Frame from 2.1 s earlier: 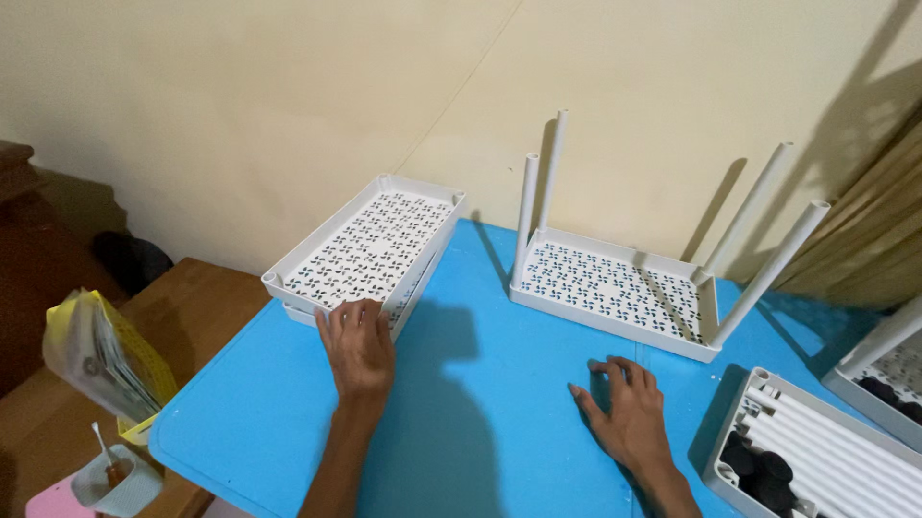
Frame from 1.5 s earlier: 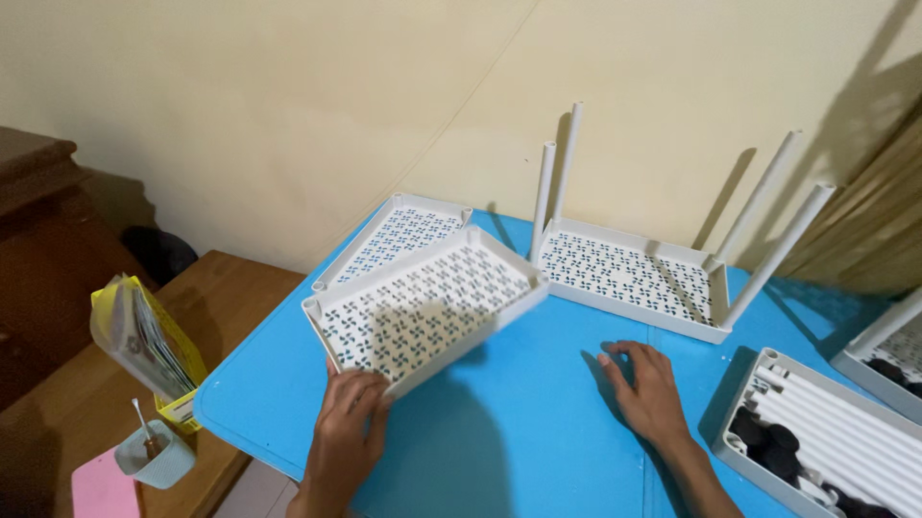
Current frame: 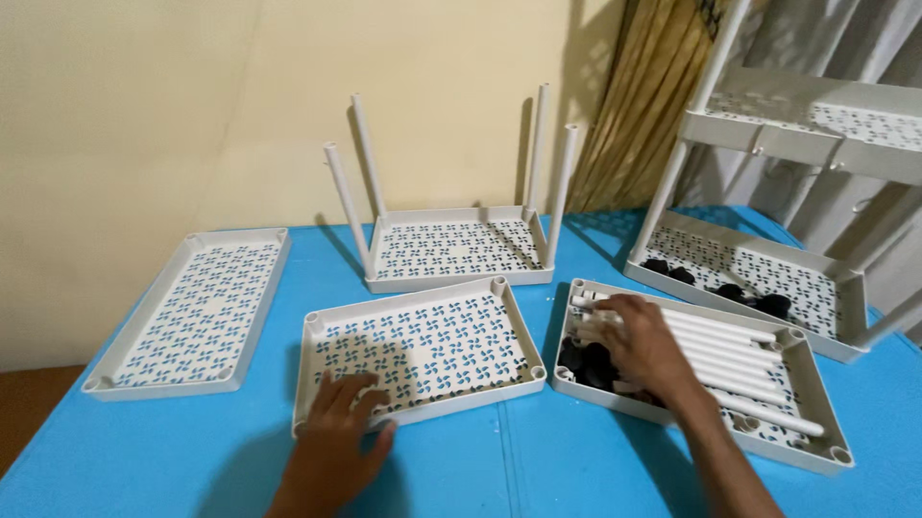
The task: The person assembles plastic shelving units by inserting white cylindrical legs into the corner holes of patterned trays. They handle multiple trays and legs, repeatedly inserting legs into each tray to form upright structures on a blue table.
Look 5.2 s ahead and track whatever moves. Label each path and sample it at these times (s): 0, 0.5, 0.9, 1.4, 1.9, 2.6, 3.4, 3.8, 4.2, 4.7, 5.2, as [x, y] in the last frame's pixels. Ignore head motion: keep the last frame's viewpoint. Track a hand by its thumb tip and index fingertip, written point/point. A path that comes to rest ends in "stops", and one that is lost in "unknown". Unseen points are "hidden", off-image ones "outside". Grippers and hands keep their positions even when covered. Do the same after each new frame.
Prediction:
white patterned plastic tray: [419, 355] [425, 360] [416, 360] [406, 363] stops
white cylindrical leg: hidden hidden [697, 343] [661, 285] [558, 296] [544, 289] [552, 306] [553, 299] [550, 305] [558, 308] [547, 301]
left hand: [388, 426]/[386, 399] [522, 367]/[501, 346] [510, 371]/[491, 356] [502, 371]/[485, 358] [497, 372]/[481, 362] [497, 370]/[479, 358] [496, 370]/[474, 353] [495, 368]/[473, 350] [495, 368]/[466, 335] [486, 369]/[468, 337] [451, 368]/[423, 345]
right hand: [600, 327]/[594, 310] [643, 333]/[643, 319] [637, 328]/[650, 325] [659, 284]/[658, 270] [582, 267]/[561, 256] [550, 274]/[541, 256] [518, 324]/[532, 355] [518, 328]/[540, 352] [520, 330]/[518, 340] [517, 333]/[537, 356] [514, 330]/[530, 354]

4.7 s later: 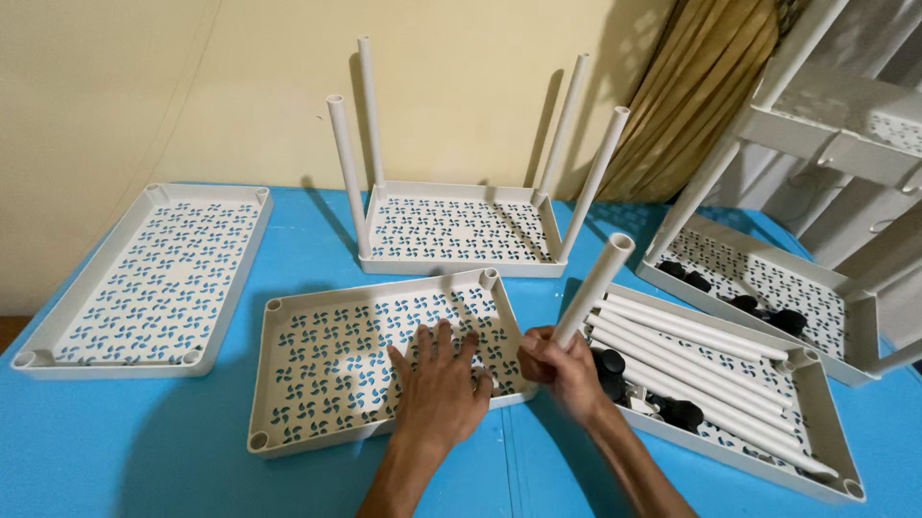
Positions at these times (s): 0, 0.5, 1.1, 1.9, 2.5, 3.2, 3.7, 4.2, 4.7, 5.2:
white cylindrical leg: [575, 315] [563, 306] stops
left hand: [486, 374]/[467, 335] [448, 370]/[417, 341] [417, 379]/[395, 348] stops
right hand: [527, 339]/[546, 366] [523, 336]/[539, 363] [525, 317]/[535, 359] [531, 322]/[526, 349] [526, 317]/[533, 358] [523, 329]/[544, 351] [526, 317]/[533, 360] [525, 336]/[551, 355] [516, 317]/[528, 342] [518, 328]/[531, 361]

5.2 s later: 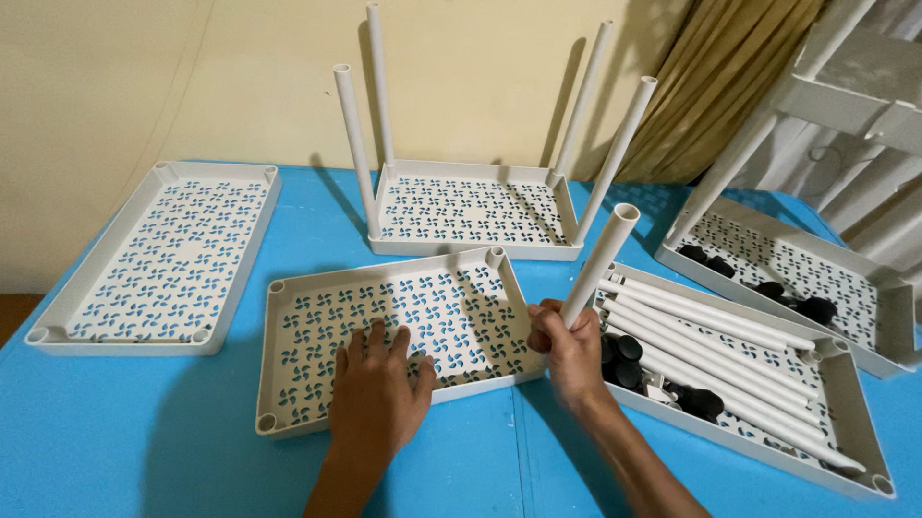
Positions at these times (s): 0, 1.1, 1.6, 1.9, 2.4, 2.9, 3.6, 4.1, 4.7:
right hand: [534, 312]/[548, 346] [540, 303]/[550, 343] [536, 307]/[553, 330] [539, 317]/[534, 323] [533, 314]/[553, 345] [537, 314]/[533, 336] [534, 311]/[558, 339] [536, 303]/[540, 336] [539, 302]/[543, 337]

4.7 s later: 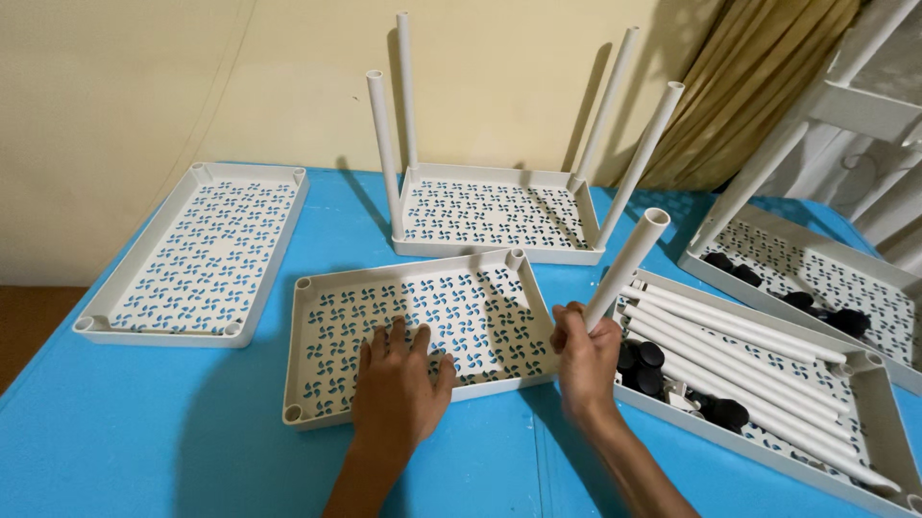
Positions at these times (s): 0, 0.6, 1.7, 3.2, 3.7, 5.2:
white cylindrical leg: hidden hidden hidden hidden [746, 359] [452, 395]
left hand: [443, 360]/[419, 330] [445, 359]/[421, 329] [445, 361]/[421, 330] [445, 360]/[422, 329] [448, 358]/[424, 327] [412, 395]/[437, 362]
right hand: [559, 309]/[563, 345] [560, 332]/[581, 343] [559, 328]/[585, 348] [549, 317]/[566, 342] [681, 324]/[676, 314] [468, 422]/[453, 381]

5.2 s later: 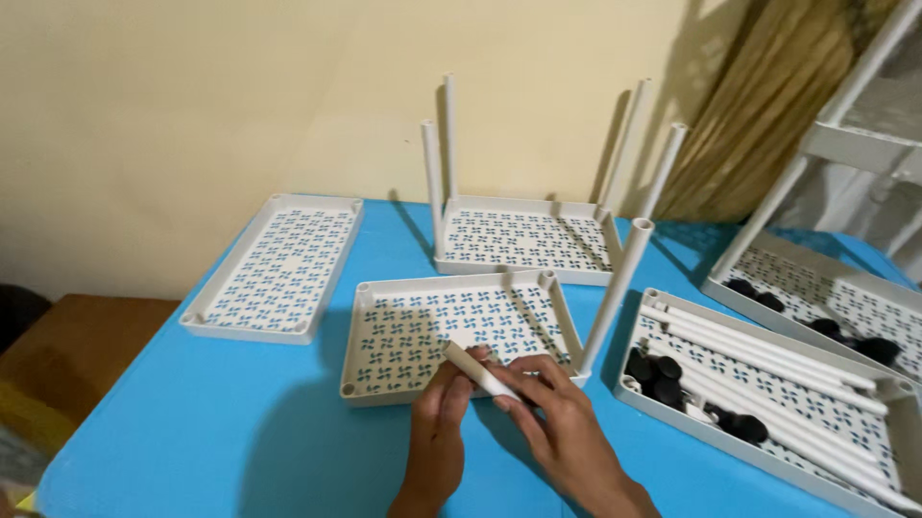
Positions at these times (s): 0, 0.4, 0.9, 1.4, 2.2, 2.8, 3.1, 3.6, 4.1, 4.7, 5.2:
white cylindrical leg: [493, 383] [433, 391] [281, 328] [307, 308] [333, 315] [328, 312] [333, 313] [330, 318] stops
left hand: [459, 378]/[480, 355] [438, 390]/[460, 374] [258, 301]/[276, 272] [299, 281]/[326, 262] [320, 325]/[346, 360] [316, 333]/[354, 324] [352, 326]/[367, 340] [361, 326]/[349, 368] [357, 330]/[360, 339] [363, 320]/[358, 365] [362, 327]/[345, 368]
right hand: [506, 406]/[494, 371] [457, 417]/[454, 400] [475, 424]/[478, 376] [476, 424]/[478, 372] [480, 415]/[482, 380] [480, 411]/[485, 380] [477, 413]/[481, 377] [476, 412]/[486, 381] [431, 408]/[437, 377] [428, 401]/[427, 383] [430, 404]/[428, 383]

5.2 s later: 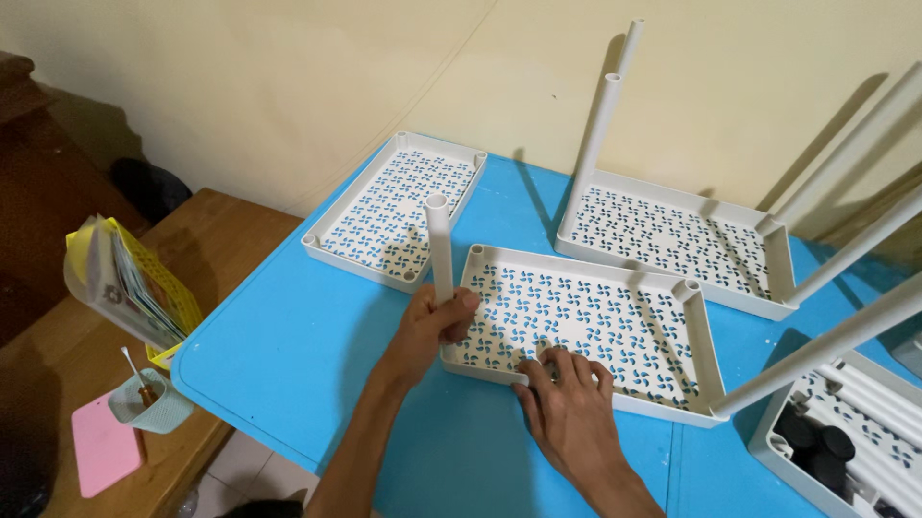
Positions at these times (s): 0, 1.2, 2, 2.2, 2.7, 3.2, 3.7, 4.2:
left hand: [475, 293]/[448, 330] [475, 283]/[469, 330] [482, 296]/[449, 323] [478, 293]/[463, 326] [491, 303]/[472, 305] [484, 284]/[463, 329] [492, 305]/[456, 323] [479, 303]/[471, 295]

